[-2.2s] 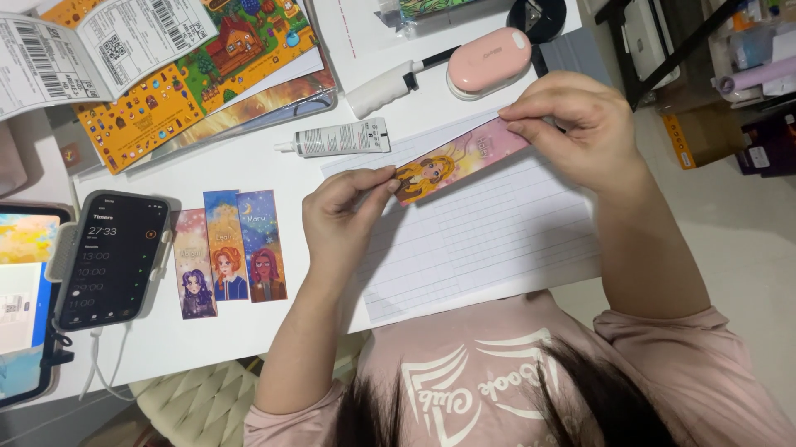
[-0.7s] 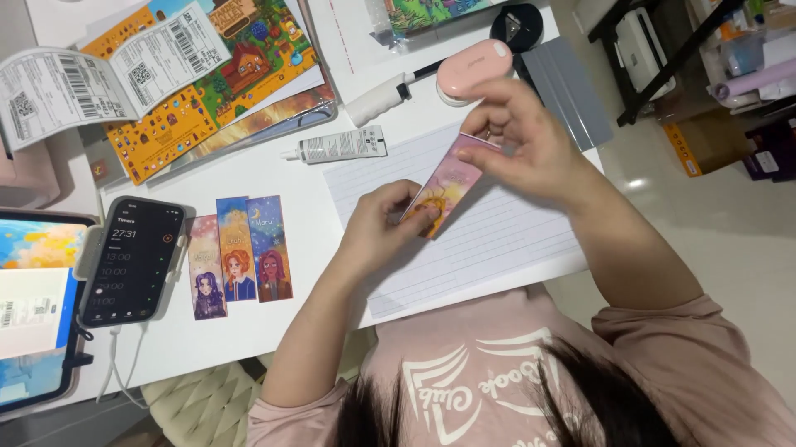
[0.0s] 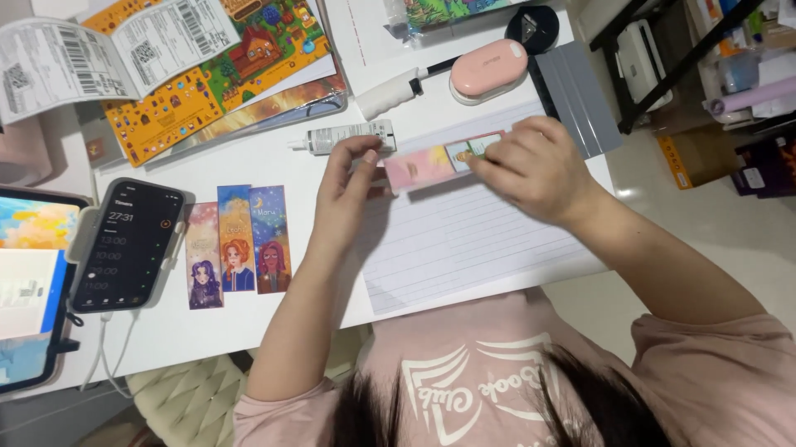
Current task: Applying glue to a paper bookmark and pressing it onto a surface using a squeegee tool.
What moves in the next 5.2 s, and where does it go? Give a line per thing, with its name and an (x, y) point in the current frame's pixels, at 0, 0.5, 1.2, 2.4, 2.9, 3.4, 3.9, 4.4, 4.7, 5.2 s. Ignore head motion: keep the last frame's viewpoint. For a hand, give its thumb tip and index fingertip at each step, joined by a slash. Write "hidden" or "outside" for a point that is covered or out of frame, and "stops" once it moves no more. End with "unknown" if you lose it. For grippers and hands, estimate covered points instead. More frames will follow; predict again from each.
pink bookmark with blonde character: (445, 163) (465, 161) (468, 176) stops
gray squeegee with black edge: (576, 99) (576, 99) (575, 94) (538, 138) (534, 132) (480, 146) (463, 146) (438, 159) (432, 163) (445, 162)
left hand: (371, 156)/(379, 142) (461, 208)/(456, 178) (467, 224)/(454, 182) (459, 233)/(452, 184) (459, 233)/(453, 185) (457, 233)/(452, 186) (426, 232)/(415, 196) (418, 227)/(414, 193) (416, 233)/(413, 197) (420, 228)/(413, 185)
right hand: (474, 163)/(473, 164) (487, 168)/(486, 169) (547, 115)/(601, 45) (530, 153)/(527, 122) (526, 149)/(524, 117) (473, 162)/(467, 131) (465, 160)/(455, 131) (438, 170)/(466, 117) (429, 177)/(467, 137) (454, 166)/(480, 148)

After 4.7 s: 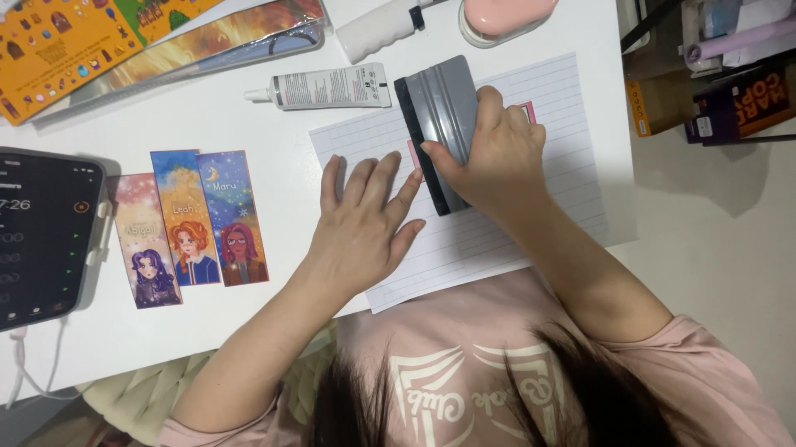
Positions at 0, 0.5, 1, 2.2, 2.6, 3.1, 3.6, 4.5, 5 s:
gray squeegee with black edge: (442, 134) (463, 137) (600, 101) (591, 95) (596, 94) (544, 132) (502, 144) (609, 113) (478, 154)
left hand: (422, 222)/(415, 175) (425, 215)/(416, 161) (445, 185)/(456, 139) (433, 194)/(440, 162) (430, 192)/(432, 130) (452, 195)/(416, 105) stops
right hand: (430, 146)/(480, 99) (469, 139)/(501, 117) (603, 95)/(638, 46) (561, 125)/(613, 58) (570, 110)/(639, 39) (524, 147)/(579, 49) (484, 171)/(490, 112) (574, 137)/(598, 63) (459, 182)/(463, 117)

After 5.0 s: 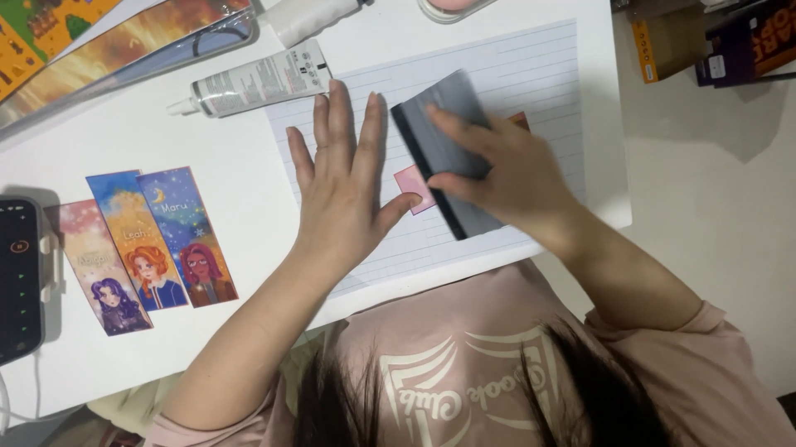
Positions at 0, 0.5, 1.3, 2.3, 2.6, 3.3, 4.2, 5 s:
pink bookmark with blonde character: (418, 187) (418, 187) (418, 187) (461, 175) (460, 174) (441, 159) (439, 155) (446, 146)
gray squeegee with black edge: (449, 153) (423, 165) (606, 74) (589, 90) stops
left hand: (426, 195)/(374, 102) (375, 193)/(370, 103) (435, 219)/(430, 142) (442, 224)/(379, 115) (413, 192)/(396, 180) (388, 179)/(379, 180) (388, 175)/(387, 173) (458, 179)/(413, 108)
right hand: (431, 183)/(430, 109) (407, 191)/(405, 125) (592, 72)/outside (497, 182)/(477, 149) (492, 176)/(481, 144) (500, 145)/(490, 131) (488, 140)/(491, 133) (463, 210)/(443, 62)

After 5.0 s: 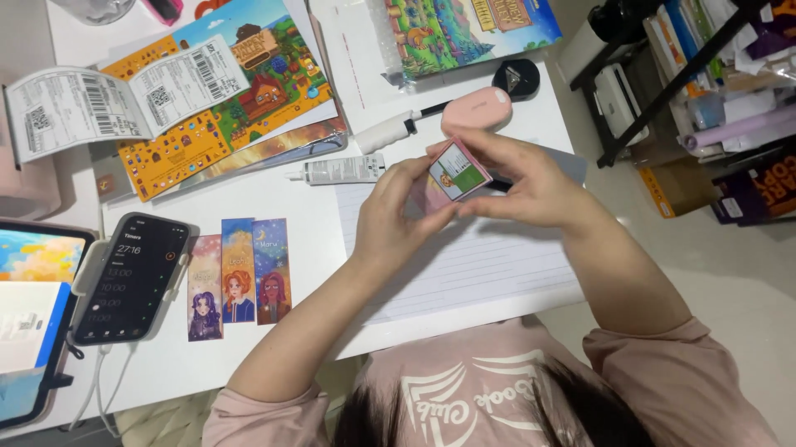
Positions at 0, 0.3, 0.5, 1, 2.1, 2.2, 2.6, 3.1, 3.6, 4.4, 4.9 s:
pink bookmark with blonde character: (450, 176) (450, 178) (444, 173) (452, 170) (475, 133) (493, 125) (457, 160) (443, 167) stops
left hand: (461, 206)/(433, 159) (459, 209)/(442, 154) (435, 188)/(441, 171) (439, 185)/(436, 178) (442, 181)/(435, 175) (447, 182)/(434, 172) (401, 165)/(396, 160) (391, 166)/(388, 168) (390, 164)/(391, 166) (394, 168)/(389, 168) (395, 169)/(389, 168)
right hand: (460, 214)/(447, 131) (441, 216)/(441, 152) (433, 193)/(454, 162) (445, 187)/(448, 180) (446, 172)/(450, 168) (447, 166)/(449, 161) (507, 156)/(505, 139) (485, 168)/(486, 156) (482, 167)/(486, 155) (486, 168)/(485, 156) (488, 167)/(486, 156)

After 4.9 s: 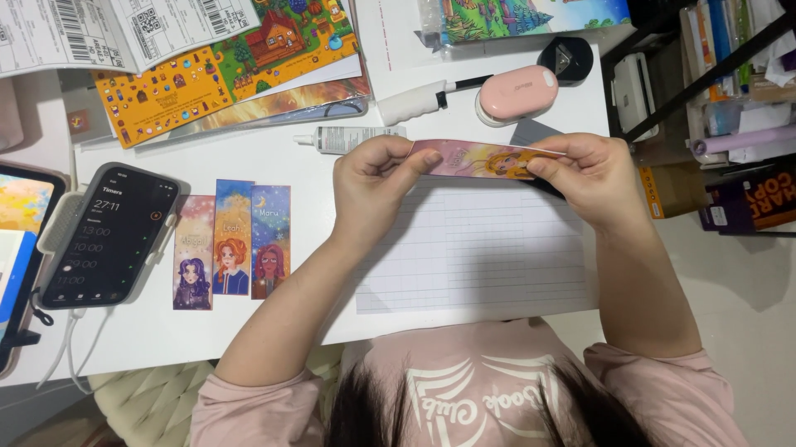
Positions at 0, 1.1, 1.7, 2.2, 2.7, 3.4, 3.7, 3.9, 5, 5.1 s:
pink bookmark with blonde character: (486, 160) (530, 205) (539, 208) (536, 213) (529, 203) (584, 145) (507, 166) (479, 177) (502, 210) (506, 207)
left hand: (431, 155)/(423, 152) (483, 201)/(481, 177) (481, 207)/(473, 168) (489, 214)/(485, 194) (482, 202)/(461, 138) (466, 185)/(462, 154) (421, 153)/(424, 151) (414, 150)/(412, 148) (465, 185)/(463, 179) (467, 184)/(466, 180)
right hand: (529, 163)/(528, 150) (493, 196)/(496, 179) (503, 193)/(505, 203) (501, 199)/(500, 200) (507, 180)/(503, 195) (618, 105)/(602, 104) (545, 148)/(553, 140) (511, 174)/(524, 157) (494, 191)/(485, 191) (497, 189)/(490, 195)

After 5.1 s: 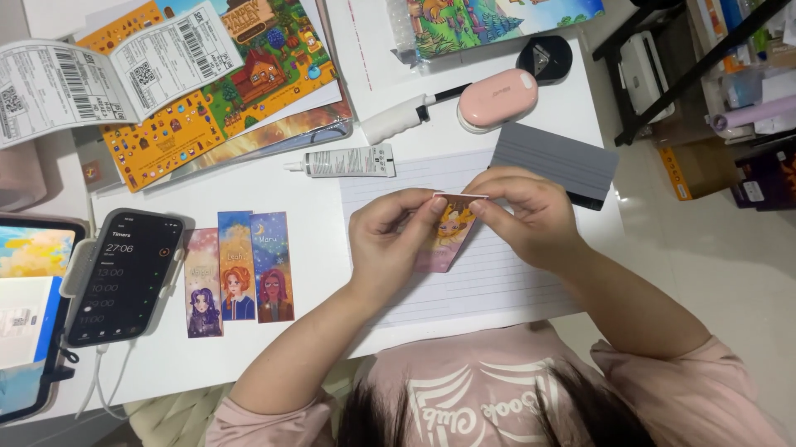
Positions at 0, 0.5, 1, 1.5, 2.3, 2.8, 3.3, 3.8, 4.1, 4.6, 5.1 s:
pink bookmark with blonde character: (448, 233) (452, 231) (471, 205) (459, 217) (416, 219) stops
gray squeegee with black edge: (555, 163) (555, 163) (555, 163) (555, 163) (526, 166) (565, 152) (426, 205) (490, 180) (523, 178) (442, 203) (541, 170)
left hand: (442, 200)/(440, 196) (440, 205)/(441, 201) (461, 210)/(459, 209) (417, 213)/(419, 197) (388, 233)/(392, 218) (397, 242)/(405, 224) (400, 265)/(410, 232) (399, 258)/(410, 228) stops
right hand: (474, 202)/(467, 208) (474, 203)/(472, 210) (504, 163)/(499, 170) (500, 197)/(507, 151) (531, 179)/(556, 125) (577, 165)/(607, 152) (424, 231)/(419, 187) (483, 207)/(485, 162) (510, 196)/(521, 151) (428, 231)/(430, 180) (528, 190)/(540, 144)

